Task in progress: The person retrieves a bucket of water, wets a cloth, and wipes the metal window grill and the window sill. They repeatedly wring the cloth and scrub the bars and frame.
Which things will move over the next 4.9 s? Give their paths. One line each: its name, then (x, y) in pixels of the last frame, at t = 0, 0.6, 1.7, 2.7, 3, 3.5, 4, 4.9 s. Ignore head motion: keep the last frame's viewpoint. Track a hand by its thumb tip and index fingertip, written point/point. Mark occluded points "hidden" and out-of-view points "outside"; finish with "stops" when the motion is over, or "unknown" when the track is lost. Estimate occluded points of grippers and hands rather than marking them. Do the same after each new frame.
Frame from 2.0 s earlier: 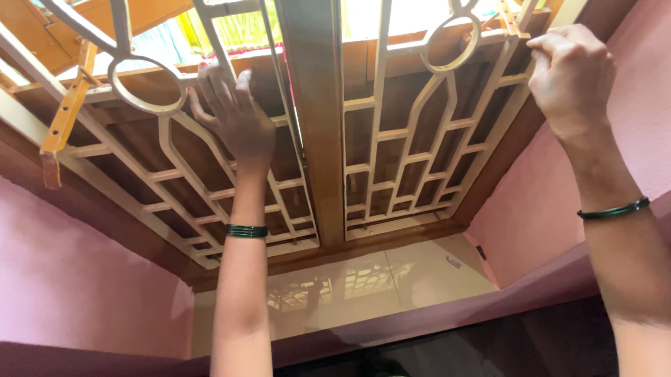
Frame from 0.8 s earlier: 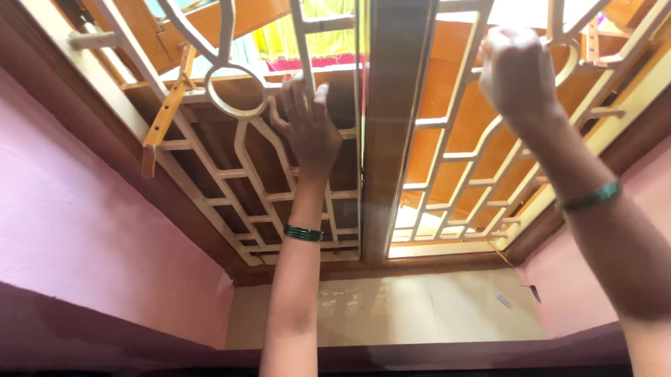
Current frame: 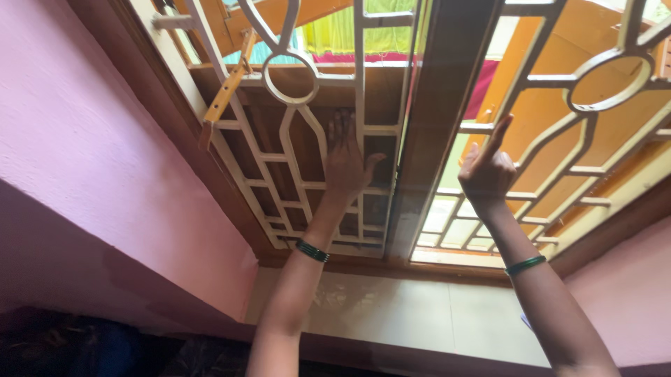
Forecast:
orange wooden window shutter: (309, 157) (292, 140) (279, 136) (284, 124) (259, 123) (239, 115) (247, 120) (271, 144)
left hand: (385, 153)/(350, 114) (367, 142)/(350, 119) (270, 139)/(274, 133) (266, 147)/(266, 112) (270, 148)/(263, 116) (261, 157)/(255, 126) (277, 140)/(271, 130) (279, 152)/(282, 132)
right hand: (472, 149)/(515, 120) (481, 151)/(517, 128) (496, 164)/(521, 139) (492, 158)/(524, 136) (491, 159)/(524, 134) (492, 157)/(526, 131) (492, 163)/(526, 137) (498, 165)/(533, 143)

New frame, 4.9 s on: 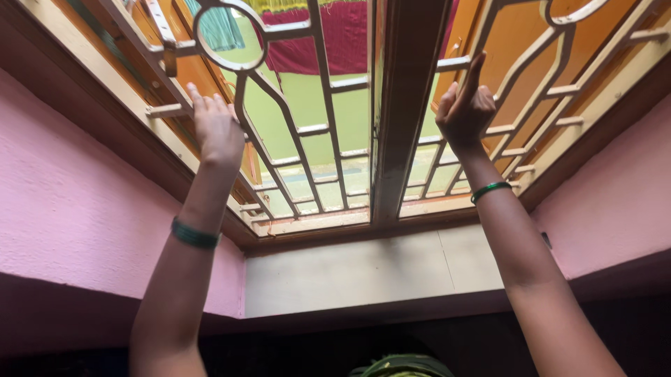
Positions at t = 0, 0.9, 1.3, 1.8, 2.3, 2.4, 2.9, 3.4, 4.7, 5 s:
small lavender clip: hidden (512, 252) (512, 252) (558, 248) (570, 250) (570, 250) (570, 250) (570, 250) hidden hidden
left hand: (233, 121)/(229, 98) (348, 174)/(320, 151) (388, 168)/(361, 144) (393, 171)/(366, 151) (399, 168)/(370, 150) (399, 169)/(369, 151) (403, 195)/(370, 182) outside unknown
right hand: (459, 86)/(489, 53) (446, 215)/(448, 196) (512, 289)/(516, 276) (531, 269)/(545, 248) (504, 277)/(509, 272) (507, 283)/(512, 278) (586, 345)/(589, 337) outside unknown

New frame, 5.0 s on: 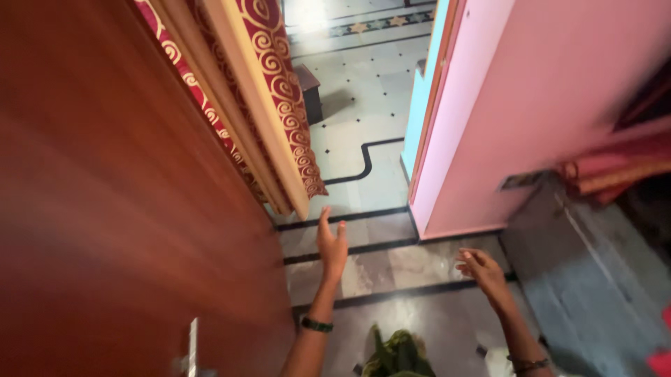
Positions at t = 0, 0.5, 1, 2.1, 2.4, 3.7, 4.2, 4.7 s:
blue plastic bucket: hidden hidden hidden (40, 110) (40, 110) outside outside (108, 326)
left hand: (343, 224)/(329, 209) (308, 200)/(294, 192) (304, 151)/(292, 141) (27, 266)/(4, 260) outside outside outside outside
right hand: (466, 255)/(459, 252) (399, 182)/(394, 186) (385, 137)/(379, 142) (176, 212)/(171, 214) (111, 196)/(108, 198) outside outside (77, 347)/(64, 364)

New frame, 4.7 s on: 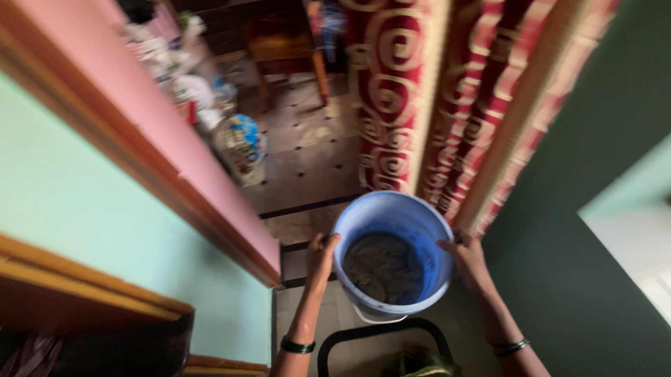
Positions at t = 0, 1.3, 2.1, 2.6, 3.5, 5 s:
blue plastic bucket: (391, 254) (231, 313) (270, 284) (381, 173) (535, 66) (561, 60)
wet beige cloth: (382, 269) (382, 269) (382, 269) (382, 269) (382, 269) (551, 124)
left hand: (338, 233)/(337, 238) (204, 276)/(209, 281) (252, 239)/(255, 246) (364, 139)/(364, 147) (531, 23)/(526, 36) (578, 37)/outside
right hand: (441, 241)/(444, 230) (309, 290)/(325, 278) (345, 276)/(355, 273) (443, 186)/(455, 185) (590, 92)/(612, 99) (541, 122)/(550, 112)

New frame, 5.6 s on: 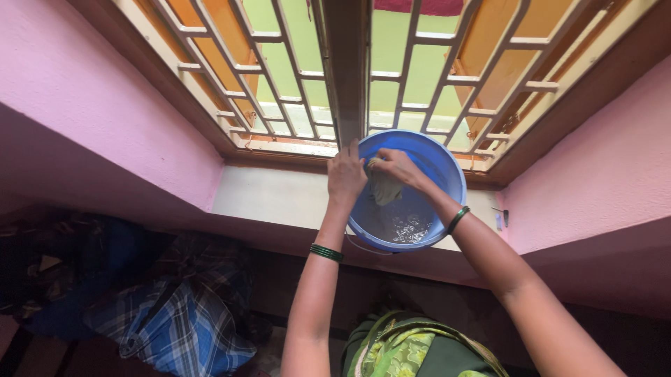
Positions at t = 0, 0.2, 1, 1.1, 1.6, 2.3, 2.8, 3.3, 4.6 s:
wet beige cloth: (384, 184) (389, 204) (400, 232) (404, 231) (397, 225) (401, 227) (396, 231) (388, 155) (403, 179)
left hand: (364, 162)/(355, 140) (363, 163)/(354, 141) (363, 164)/(351, 141) (364, 163)/(352, 140) (364, 162)/(349, 139) (365, 163)/(349, 140) (367, 165)/(351, 143) (382, 169)/(373, 140) (398, 152)/(390, 147)
right hand: (373, 164)/(378, 164) (379, 188)/(383, 180) (394, 231)/(389, 222) (401, 238)/(396, 230) (382, 232)/(387, 228) (386, 224)/(388, 222) (393, 226)/(384, 227) (401, 145)/(394, 138) (399, 186)/(394, 167)

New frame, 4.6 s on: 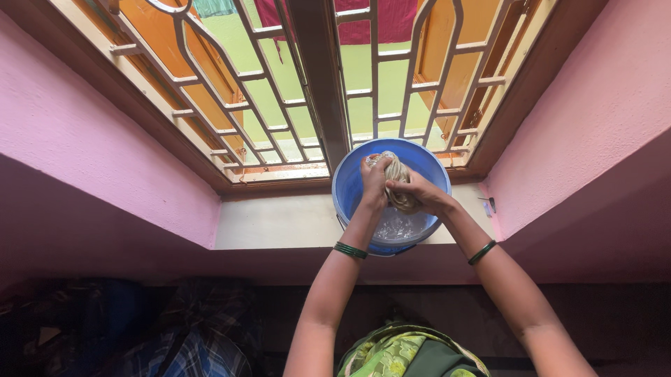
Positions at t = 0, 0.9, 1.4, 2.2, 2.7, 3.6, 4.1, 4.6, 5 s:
wet beige cloth: (395, 180) (401, 178) (397, 173) (399, 183) (391, 176) (394, 183) (396, 186) (391, 181) (386, 168)
left hand: (387, 158)/(378, 155) (395, 159)/(395, 156) (396, 161)/(392, 159) (396, 152)/(400, 159) (393, 153)/(391, 166) (363, 144)/(410, 140) (394, 152)/(400, 153) (396, 152)/(389, 162) (379, 139)/(375, 148)
right hand: (391, 183)/(384, 170) (391, 187)/(392, 187) (396, 187)/(408, 171) (389, 187)/(394, 195) (388, 192)/(396, 187) (402, 166)/(388, 177) (384, 178)/(392, 186) (379, 187)/(395, 177) (383, 178)/(393, 159)

